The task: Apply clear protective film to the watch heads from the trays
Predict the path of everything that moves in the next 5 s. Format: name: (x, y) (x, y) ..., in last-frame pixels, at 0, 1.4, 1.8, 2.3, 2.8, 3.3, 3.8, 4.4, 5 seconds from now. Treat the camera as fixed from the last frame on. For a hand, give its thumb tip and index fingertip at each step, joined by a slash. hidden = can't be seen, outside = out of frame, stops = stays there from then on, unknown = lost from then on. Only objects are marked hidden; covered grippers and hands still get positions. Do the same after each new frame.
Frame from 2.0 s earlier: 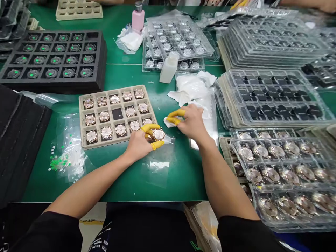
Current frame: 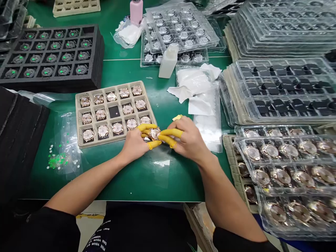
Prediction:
white wiping cloth: (161, 134) (176, 121) stops
clear protective film strip: hidden (165, 135) (167, 138) (168, 137) (165, 143) (165, 143) (165, 143) (167, 137) (167, 139)
right hand: (157, 134)/(156, 134) (169, 131)/(166, 123) (168, 136)/(168, 136) (168, 128)/(171, 128) (157, 135)/(159, 134) (157, 133)/(158, 133) (157, 133)/(158, 133) (166, 126)/(168, 121) (175, 122)/(176, 121)

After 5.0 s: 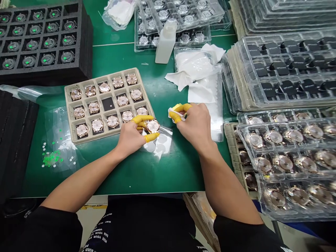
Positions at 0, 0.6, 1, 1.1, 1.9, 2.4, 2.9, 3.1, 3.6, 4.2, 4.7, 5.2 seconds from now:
rose-gold watch head: (153, 126) (152, 126) (152, 126) (151, 126) (150, 124) (151, 127) (153, 127) (153, 128) (154, 127) (154, 115) hidden hidden
rose-gold watch head: (94, 108) (94, 108) (94, 108) (94, 108) (94, 108) (94, 108) (94, 108) (94, 108) (94, 108) (94, 108) (94, 108) (90, 101)
white wiping cloth: (174, 113) (169, 93) stops
small yellow scraper card: hidden (181, 109) (164, 121) (160, 125) (163, 124) (163, 126) (160, 128) (160, 128) (173, 111) (177, 109) (180, 108) (180, 108)
left hand: (158, 136)/(153, 120) (157, 135)/(152, 119) (158, 136)/(153, 119) (158, 136)/(153, 120) (159, 136)/(152, 118) (159, 138)/(155, 121) (159, 137)/(156, 121) (157, 138)/(157, 122) (158, 137)/(156, 121) (160, 135)/(154, 112) (155, 134)/(152, 129) (153, 132)/(151, 127)
right hand: (174, 113)/(175, 111) (177, 117)/(180, 108) (160, 126)/(170, 129) (160, 128)/(168, 131) (159, 125)/(163, 131) (160, 129)/(163, 131) (169, 125)/(161, 131) (165, 126)/(158, 135) (174, 113)/(172, 103) (156, 109)/(152, 104) (109, 101)/(104, 102) (96, 108)/(93, 100)

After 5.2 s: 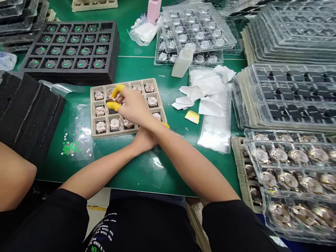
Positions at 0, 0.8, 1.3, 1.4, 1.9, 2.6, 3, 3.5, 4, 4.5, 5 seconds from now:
rose-gold watch head: (113, 100) (167, 129) stops
white wiping cloth: (183, 103) (183, 103) (200, 109) (211, 112) (208, 44) (190, 45) (190, 52) (177, 127) (171, 126) (173, 126) (183, 132)
left hand: (165, 134)/(163, 130) (170, 139)/(168, 124) stops
right hand: (118, 106)/(116, 99) (190, 103)/(195, 102) (206, 99)/(208, 101) (215, 95)/(210, 97) (205, 52)/(206, 52) (199, 51)/(195, 52) (195, 66)/(188, 71) (177, 131)/(176, 137) (174, 130)/(172, 136) (176, 130)/(170, 134) (175, 131)/(179, 130)

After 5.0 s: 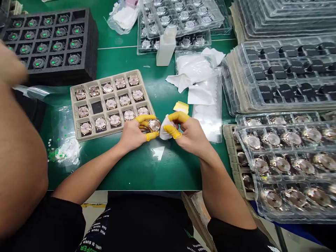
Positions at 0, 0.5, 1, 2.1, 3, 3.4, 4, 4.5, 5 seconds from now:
rose-gold watch head: (154, 125) (153, 127) (154, 125) (160, 137) (155, 125) stops
white wiping cloth: (166, 128) (155, 128) (160, 128) (172, 113) stops
left hand: (158, 136)/(157, 119) (157, 136)/(157, 120) (156, 135)/(156, 120) (159, 142)/(164, 131) (158, 135)/(157, 118) stops
right hand: (161, 127)/(166, 125) (155, 124)/(154, 125) (154, 124)/(155, 124) (168, 129)/(165, 129) (168, 116)/(170, 118) (158, 124)/(159, 125) (157, 123)/(158, 124) (166, 114)/(168, 116) (165, 115)/(167, 112)

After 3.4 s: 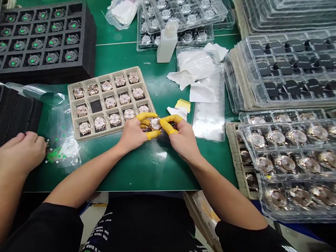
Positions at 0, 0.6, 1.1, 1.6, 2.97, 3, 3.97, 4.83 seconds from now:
rose-gold watch head: (155, 124) (155, 125) (156, 124) (156, 124) (155, 124) (155, 124) (154, 124) (117, 96)
small yellow scraper card: (183, 106) (183, 106) (183, 106) (183, 106) (164, 128) (164, 128) (162, 125) (193, 106)
right hand: (159, 123)/(160, 124) (158, 122)/(159, 123) (168, 113)/(169, 115) (166, 113)/(168, 110) (162, 133)/(160, 127) (162, 133)/(160, 127) (169, 128)/(159, 126) (114, 93)/(112, 88)

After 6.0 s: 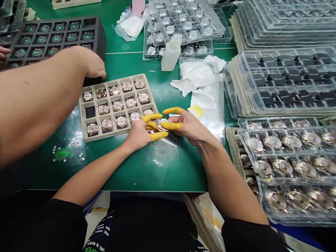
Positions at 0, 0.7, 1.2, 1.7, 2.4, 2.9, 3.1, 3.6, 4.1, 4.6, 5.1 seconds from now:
white wiping cloth: (180, 119) (183, 117) (162, 126) (162, 126) (183, 113) stops
clear protective film strip: (170, 140) (171, 132) hidden hidden (171, 126) (172, 133) (173, 133) (171, 138) (171, 138) (172, 136) (168, 146)
right hand: (161, 127)/(164, 115) (180, 118)/(180, 118) (162, 128)/(159, 127) (163, 128)/(160, 128) (172, 125)/(169, 119) (176, 125)/(175, 126) (182, 121)/(182, 124) (161, 128)/(162, 125) (160, 127)/(161, 125) (172, 114)/(174, 111) (156, 129)/(160, 124)

